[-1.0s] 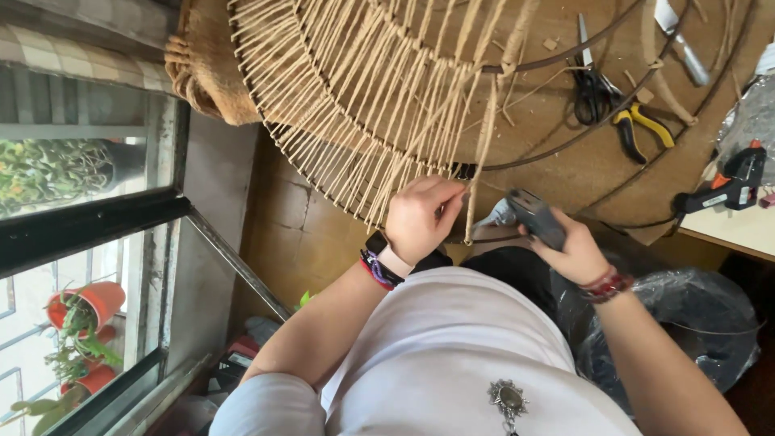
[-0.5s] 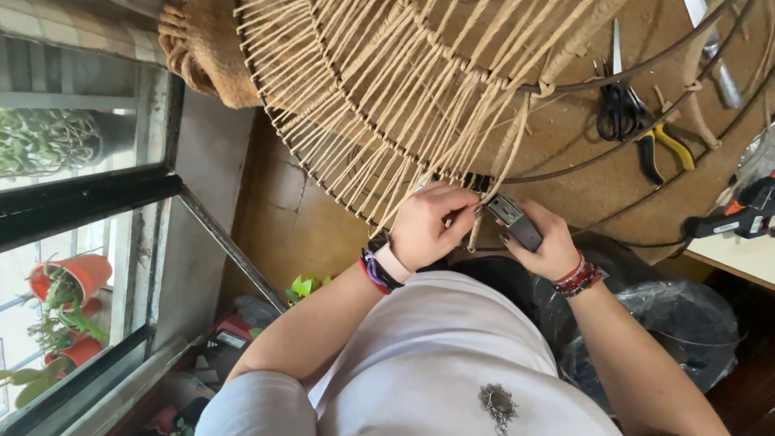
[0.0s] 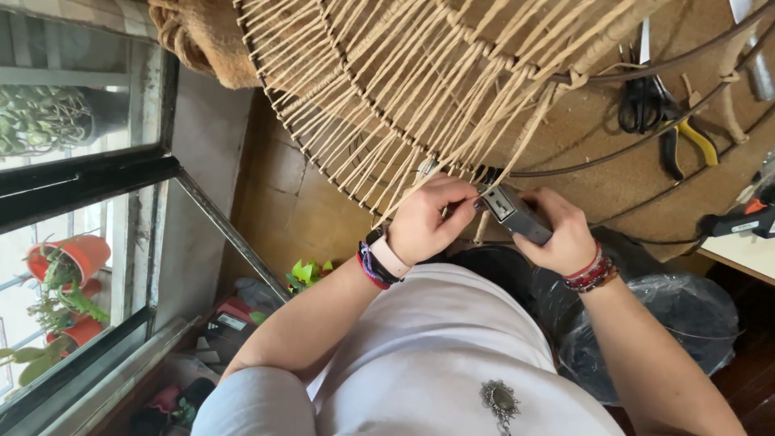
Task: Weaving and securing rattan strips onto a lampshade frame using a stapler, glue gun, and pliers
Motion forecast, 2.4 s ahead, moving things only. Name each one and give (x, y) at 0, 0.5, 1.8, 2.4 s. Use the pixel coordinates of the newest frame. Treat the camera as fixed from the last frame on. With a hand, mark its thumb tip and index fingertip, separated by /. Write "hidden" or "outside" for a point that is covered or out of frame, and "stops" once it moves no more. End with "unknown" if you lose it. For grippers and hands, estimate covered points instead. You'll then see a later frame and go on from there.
dark gray stapler: (517, 216) (517, 217) (562, 294) (607, 288)
left hand: (474, 201)/(479, 205) (471, 198)/(473, 205) (573, 275)/(574, 274) (577, 299)/(584, 277)
right hand: (512, 235)/(519, 197) (509, 232)/(518, 198) (539, 296)/(549, 268) (632, 300)/(637, 302)

